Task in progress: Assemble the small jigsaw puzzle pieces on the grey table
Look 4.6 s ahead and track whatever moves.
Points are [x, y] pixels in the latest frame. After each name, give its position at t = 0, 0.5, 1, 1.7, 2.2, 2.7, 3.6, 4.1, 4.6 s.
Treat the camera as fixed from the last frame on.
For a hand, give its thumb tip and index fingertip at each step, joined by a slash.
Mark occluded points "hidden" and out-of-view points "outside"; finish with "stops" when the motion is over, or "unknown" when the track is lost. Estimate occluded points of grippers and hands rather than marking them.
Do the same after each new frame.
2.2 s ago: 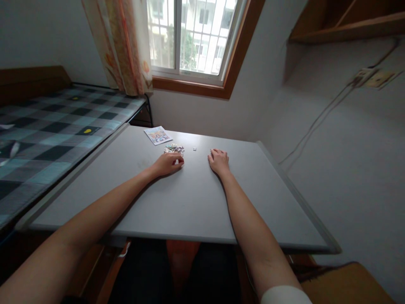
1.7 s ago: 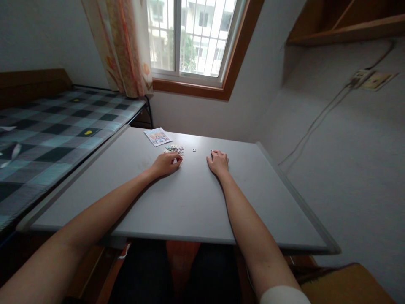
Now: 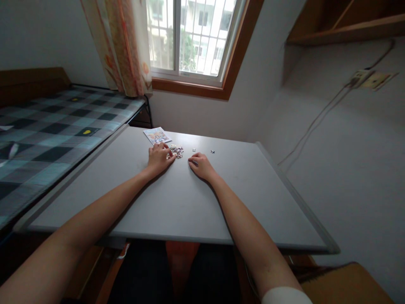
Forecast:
left hand: [175, 156]/[171, 157] [184, 162]/[180, 165] [185, 163]/[182, 164] [182, 160]/[183, 159] [181, 158]/[182, 159] [180, 157]/[180, 157] [182, 162]/[182, 156] [182, 159]/[182, 155] [181, 158]/[181, 152]

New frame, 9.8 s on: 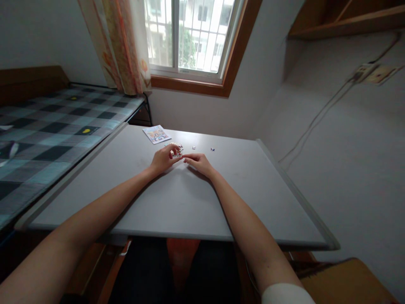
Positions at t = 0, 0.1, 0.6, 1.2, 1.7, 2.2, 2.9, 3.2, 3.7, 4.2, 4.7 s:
small jigsaw puzzle piece: [181, 155] [181, 155] [181, 156] [181, 156] [181, 156] [181, 157] [179, 174] [178, 173] [185, 160] stops
left hand: [182, 158]/[178, 151] [181, 158]/[178, 151] [181, 158]/[179, 153] [181, 158]/[178, 154] [182, 158]/[180, 154] [183, 158]/[179, 154] [179, 158]/[178, 157] [177, 156]/[177, 157] [182, 156]/[180, 161] stops
right hand: [185, 160]/[181, 158] [185, 160]/[181, 158] [184, 161]/[180, 158] [183, 161]/[180, 159] [184, 159]/[181, 156] [184, 160]/[181, 160] [181, 161]/[179, 160] [180, 175]/[180, 171] [183, 161]/[187, 160] [184, 159]/[187, 159] [186, 159]/[187, 159]

